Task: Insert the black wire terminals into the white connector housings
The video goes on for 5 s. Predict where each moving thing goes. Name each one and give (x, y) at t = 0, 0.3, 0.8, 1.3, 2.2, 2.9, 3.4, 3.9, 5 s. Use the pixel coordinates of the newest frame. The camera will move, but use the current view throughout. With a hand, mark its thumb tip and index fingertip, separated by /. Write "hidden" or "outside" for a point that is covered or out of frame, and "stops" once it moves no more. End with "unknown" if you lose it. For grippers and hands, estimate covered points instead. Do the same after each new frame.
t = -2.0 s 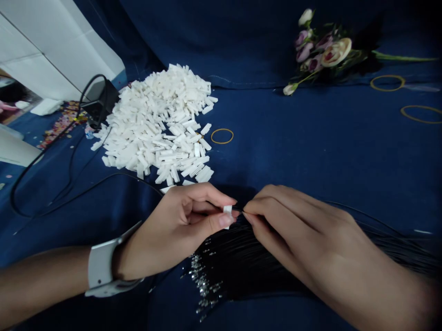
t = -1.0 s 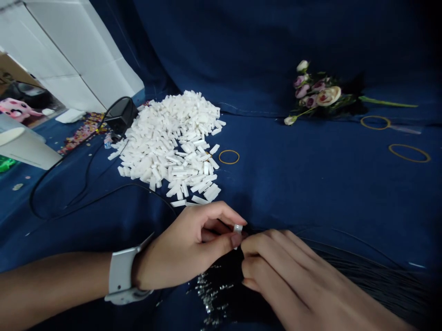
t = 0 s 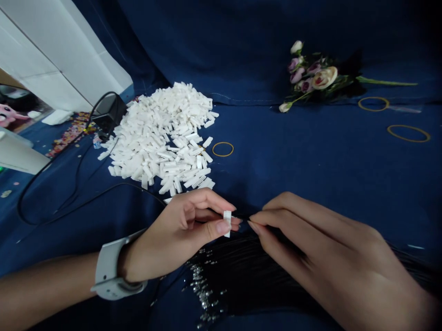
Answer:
black wire with metal terminal: hidden hidden hidden hidden hidden (248, 228) (243, 225) (241, 226) (238, 227)
left hand: (238, 224)/(236, 213) (239, 223)/(240, 214) (236, 222)/(236, 212) (238, 223)/(236, 212) (236, 214)/(237, 205) (234, 223)/(236, 204) (235, 225)/(240, 210) stops
right hand: (265, 238)/(260, 257) (257, 226)/(248, 234) (260, 231)/(246, 235) (262, 231)/(245, 234) (260, 273)/(243, 289) (283, 239)/(258, 246) (275, 227)/(252, 234) (278, 230)/(250, 231) (269, 232)/(240, 234)

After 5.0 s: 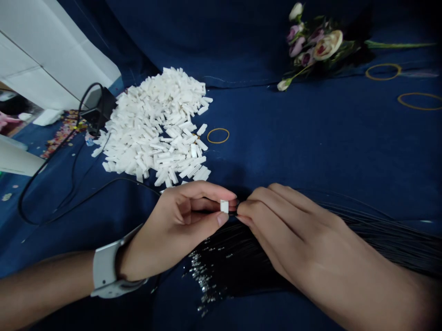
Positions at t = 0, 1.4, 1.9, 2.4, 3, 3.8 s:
left hand: (233, 211)/(237, 197) (235, 209)/(238, 196) (233, 210)/(237, 200) (234, 212)/(239, 200) (233, 200)/(234, 191) (232, 202)/(231, 191)
right hand: (266, 216)/(237, 220) (278, 220)/(247, 223) (276, 218)/(247, 220) (264, 225)/(244, 226) (254, 268)/(242, 261) (275, 216)/(250, 222)

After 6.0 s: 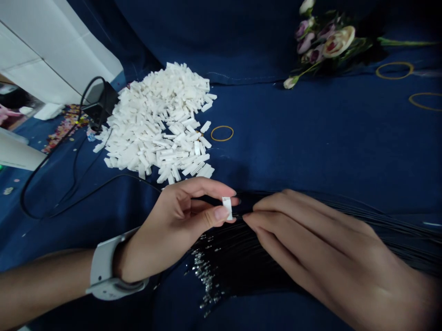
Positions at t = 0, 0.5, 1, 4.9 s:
left hand: (237, 209)/(236, 197) (237, 208)/(237, 197) (234, 210)/(236, 199) (213, 183)/(215, 169)
right hand: (267, 230)/(246, 230) (260, 231)/(251, 232) (255, 231)/(248, 236) unknown

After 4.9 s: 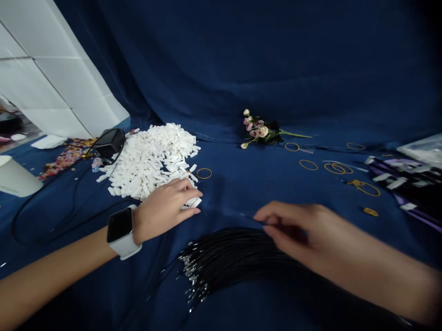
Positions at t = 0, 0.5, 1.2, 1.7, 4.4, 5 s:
white connector housing: (194, 202) (205, 208) (215, 232) (213, 237) (220, 233) (205, 214)
black wire with metal terminal: hidden (225, 216) (225, 231) (222, 233) (227, 224) (216, 215)
left hand: (198, 206)/(199, 198) (205, 207)/(206, 213) (217, 232)/(218, 231) (216, 235)/(220, 233) (221, 238)/(223, 225) (201, 212)/(205, 214)

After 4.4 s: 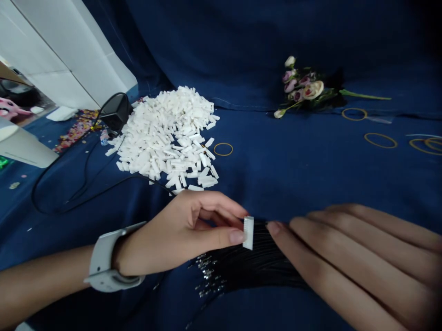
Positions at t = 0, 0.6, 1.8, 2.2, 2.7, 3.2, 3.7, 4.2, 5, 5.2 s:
white connector housing: (249, 233) (227, 203) (234, 228) (234, 230) (234, 232) (233, 231) (228, 221) (226, 217) stops
black wire with metal terminal: (261, 222) (241, 205) hidden hidden hidden hidden hidden hidden hidden hidden
left hand: (250, 241)/(253, 222) (220, 199)/(226, 202) (236, 226)/(237, 224) (236, 229)/(237, 225) (237, 229)/(238, 227) (237, 227)/(236, 225) (231, 219)/(231, 215) (231, 214)/(230, 211) stops

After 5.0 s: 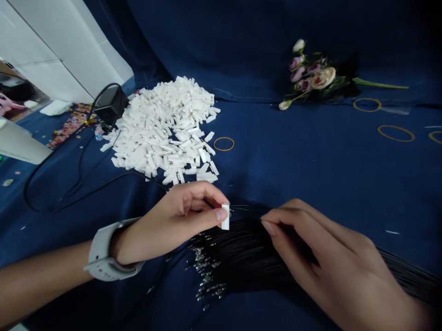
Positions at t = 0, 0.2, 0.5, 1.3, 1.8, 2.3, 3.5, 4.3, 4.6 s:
white connector housing: (225, 217) (226, 218) (228, 225) (230, 223) (225, 220) (229, 217) stops
right hand: (271, 223)/(264, 227) (273, 222)/(262, 224) (271, 225)/(261, 228) (268, 252)/(245, 243) (262, 260)/(245, 274) (272, 251)/(253, 262) (268, 227)/(261, 231) (269, 256)/(246, 252) (264, 257)/(251, 280)

